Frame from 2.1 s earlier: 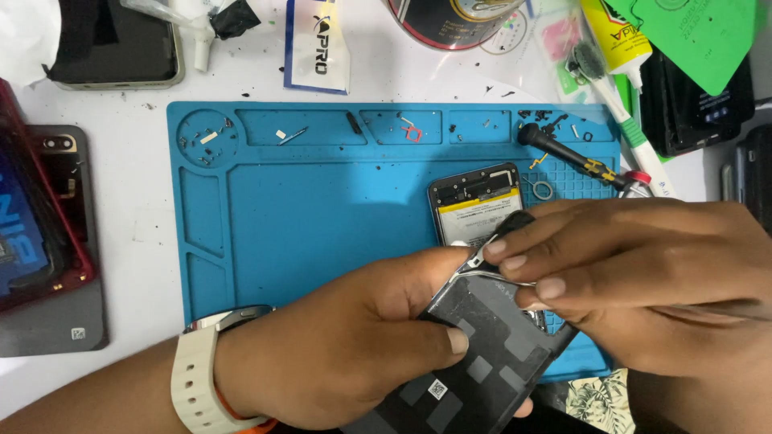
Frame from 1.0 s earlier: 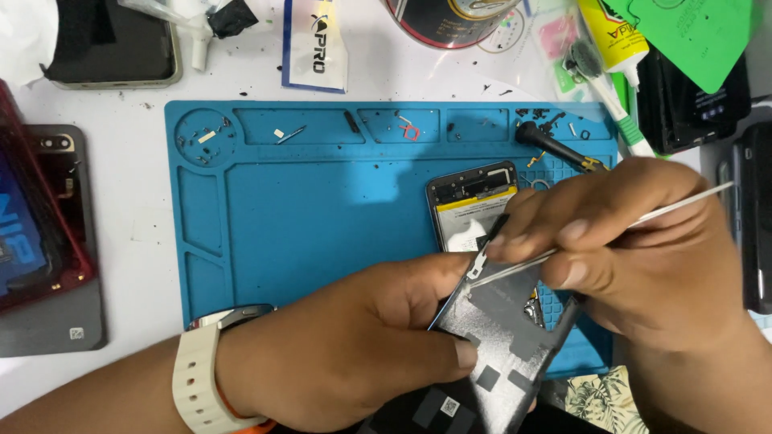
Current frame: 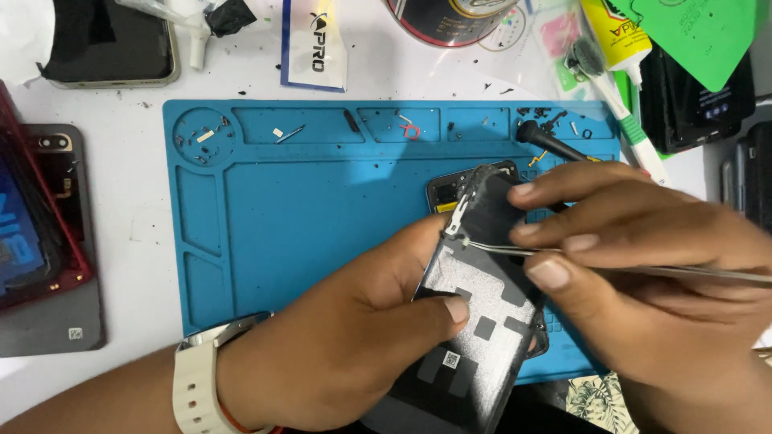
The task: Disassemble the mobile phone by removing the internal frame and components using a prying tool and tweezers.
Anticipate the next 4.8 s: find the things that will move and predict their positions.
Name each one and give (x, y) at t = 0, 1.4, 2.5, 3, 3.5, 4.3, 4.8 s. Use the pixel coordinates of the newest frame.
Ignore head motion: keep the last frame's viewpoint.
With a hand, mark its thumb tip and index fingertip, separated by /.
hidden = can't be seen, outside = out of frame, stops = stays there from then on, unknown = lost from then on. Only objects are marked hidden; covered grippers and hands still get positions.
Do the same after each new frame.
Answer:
dark phone back cover: (473, 307) (481, 310) (483, 338) (481, 365) (485, 361) (484, 342) (471, 289)
curved metal tweezers: (621, 265) (639, 254) (562, 317) (505, 308) (511, 302) (562, 287) (596, 277)
left hand: (478, 288)/(522, 224) (476, 301)/(522, 214) (471, 329)/(546, 249) (453, 337)/(471, 337) (460, 339)/(542, 304) (455, 343)/(521, 321) (461, 297)/(509, 229)
right hand: (534, 261)/(569, 253) (601, 244)/(644, 224) (512, 268)/(493, 225) (494, 298)/(472, 262) (495, 294)/(468, 259) (529, 265)/(490, 230) (535, 265)/(530, 259)

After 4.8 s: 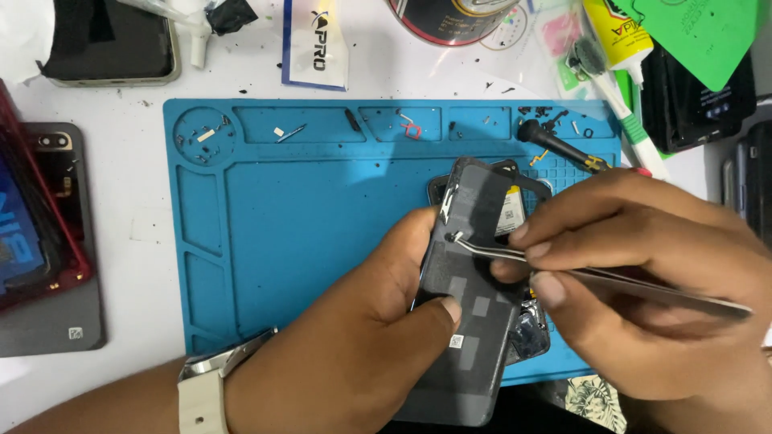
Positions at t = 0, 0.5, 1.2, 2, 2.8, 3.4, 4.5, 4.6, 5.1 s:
dark phone back cover: (474, 289) (469, 283) (475, 288) (488, 295) (477, 280) (484, 284) (490, 301) (486, 299) (465, 276)
curved metal tweezers: (600, 277) (571, 287) (601, 293) (576, 264) (561, 296) hidden (616, 240) (620, 252) (606, 258)
left hand: (464, 297)/(512, 229) (457, 291)/(478, 210) (464, 292)/(503, 216) (477, 306)/(501, 206) (462, 295)/(465, 192) (469, 290)/(500, 200) (478, 310)/(503, 207) (471, 302)/(498, 195) (435, 278)/(472, 233)
right hand: (538, 265)/(533, 259) (513, 269)/(494, 254) (547, 259)/(538, 243) (514, 239)/(514, 224) (486, 269)/(491, 248) (533, 252)/(547, 211) (558, 177)/(546, 186) (560, 190)/(545, 191) (529, 268)/(578, 222)

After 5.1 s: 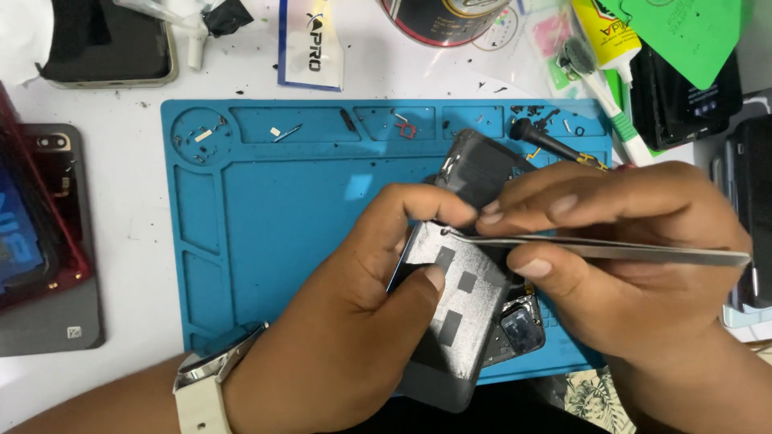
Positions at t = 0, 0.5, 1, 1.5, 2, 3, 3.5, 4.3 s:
dark phone back cover: (461, 268) (478, 239) (476, 243) (476, 238) (484, 242) (495, 319) (496, 335) (503, 335)
curved metal tweezers: (597, 247) (604, 252) (598, 346) (542, 352) (707, 249) (586, 215) (564, 216) (563, 217)
left hand: (432, 270)/(467, 226) (464, 268)/(463, 261) (446, 268)/(447, 261) (430, 285)/(431, 255) (433, 262)/(437, 258) (409, 219)/(425, 164) (441, 264)/(451, 259) (435, 255)/(444, 269)
right hand: (523, 260)/(569, 213) (518, 278)/(568, 236) (518, 357)/(524, 299) (520, 356)/(523, 348) (690, 236)/(723, 205) (543, 193)/(533, 236) (522, 213)/(524, 265) (511, 222)/(527, 270)

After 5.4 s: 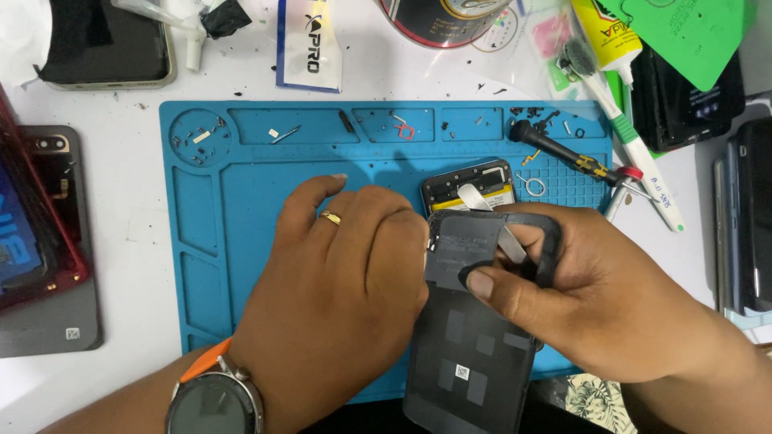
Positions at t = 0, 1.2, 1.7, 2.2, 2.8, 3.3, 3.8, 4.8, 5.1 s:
dark phone back cover: (479, 323) (493, 337) (501, 330) (502, 332) (482, 332) (480, 334) (477, 336) (496, 346) (505, 316)
curved metal tweezers: (509, 244) (509, 241) (517, 230) (519, 232) (506, 243) (505, 246) (502, 248) (511, 243) (534, 210)
thin black adhesive strip: hidden (431, 246) (441, 233) hidden hidden hidden (429, 234) (348, 161) (343, 154)
left hand: (384, 236)/(409, 245) (314, 178)/(346, 156) (320, 192)/(358, 189) (438, 251)/(434, 232) (409, 230)/(418, 252) (406, 229)/(404, 244) (389, 226)/(401, 246) (326, 155)/(333, 146) (323, 146)/(339, 119)
right hand: (473, 273)/(493, 298) (478, 282)/(494, 298) (485, 272)/(482, 283) (490, 275)/(466, 271) (472, 278)/(502, 294) (471, 279)/(432, 267) (467, 278)/(462, 294) (481, 287)/(486, 304) (507, 248)/(471, 230)

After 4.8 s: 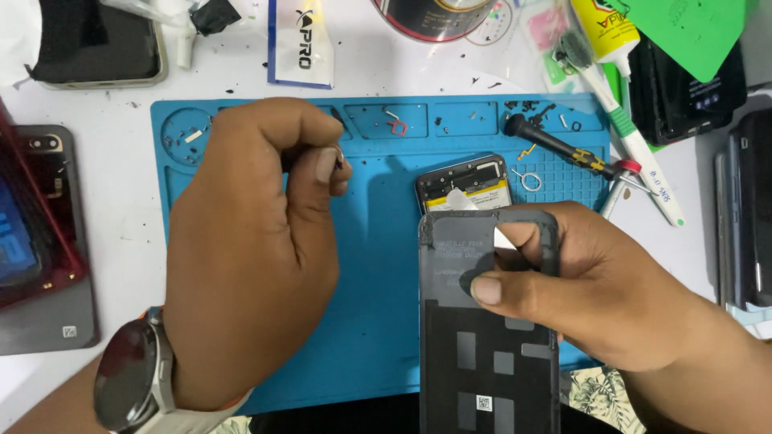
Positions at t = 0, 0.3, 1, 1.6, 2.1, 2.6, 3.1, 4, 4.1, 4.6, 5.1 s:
dark phone back cover: (489, 342) (498, 312) (469, 310) (445, 328) (435, 320) (423, 324) (425, 325) (427, 324) stops
curved metal tweezers: (504, 239) (527, 205) (516, 195) (620, 227) (604, 230) (589, 246) (589, 264) (610, 271) (606, 271) (584, 287) (565, 300)
thin black adhesive strip: (339, 157) (333, 150) (334, 85) stops
left hand: (313, 150)/(322, 142) (310, 141)/(326, 114) (455, 287)/(475, 238) (427, 302)/(463, 242) (417, 293)/(465, 228) (428, 241)/(462, 246) (427, 240)/(463, 248) (423, 250)/(459, 226) (427, 247)/(458, 230) (425, 244)/(453, 224) (429, 240)/(457, 227)
right hand: (473, 283)/(479, 300) (500, 244)/(465, 225) (507, 235)/(510, 256) (622, 239)/(651, 218) (559, 233)/(626, 219) (537, 246)/(583, 240) (530, 279)/(546, 258) (535, 237)/(535, 265) (529, 242)/(530, 266) (502, 291)/(520, 262) (518, 315)/(510, 262)

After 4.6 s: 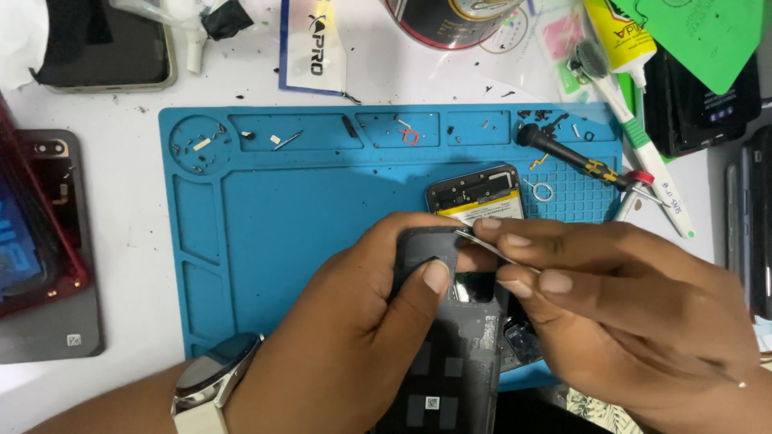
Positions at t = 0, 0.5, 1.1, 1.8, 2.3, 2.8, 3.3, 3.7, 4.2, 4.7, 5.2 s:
dark phone back cover: (444, 344) (448, 347) (449, 349) (469, 375) (456, 365) (455, 381) (448, 375) (443, 368) (462, 386) (450, 375) (451, 374)
curved metal tweezers: (603, 307) (585, 321) (631, 301) (583, 296) (534, 313) (495, 327) (514, 309) (530, 293) (551, 272) (530, 298) (491, 313)
left hand: (443, 263)/(468, 240) (447, 258)/(473, 242) (452, 269)/(476, 241) (474, 305)/(498, 272) (457, 290)/(487, 293) (457, 315)/(453, 320) (461, 293)/(491, 298) (454, 292)/(483, 304) (479, 324)/(473, 308) (465, 302)/(448, 313) (453, 308)/(428, 327)
right hand: (517, 308)/(538, 280) (534, 333)/(529, 282) (582, 279)/(597, 286) (518, 293)/(528, 273) (498, 265)/(489, 231) (458, 314)/(496, 293) (639, 216)/(568, 168) (520, 252)/(494, 230) (487, 294)/(506, 322) (482, 287)/(471, 260) (499, 303)/(495, 282)

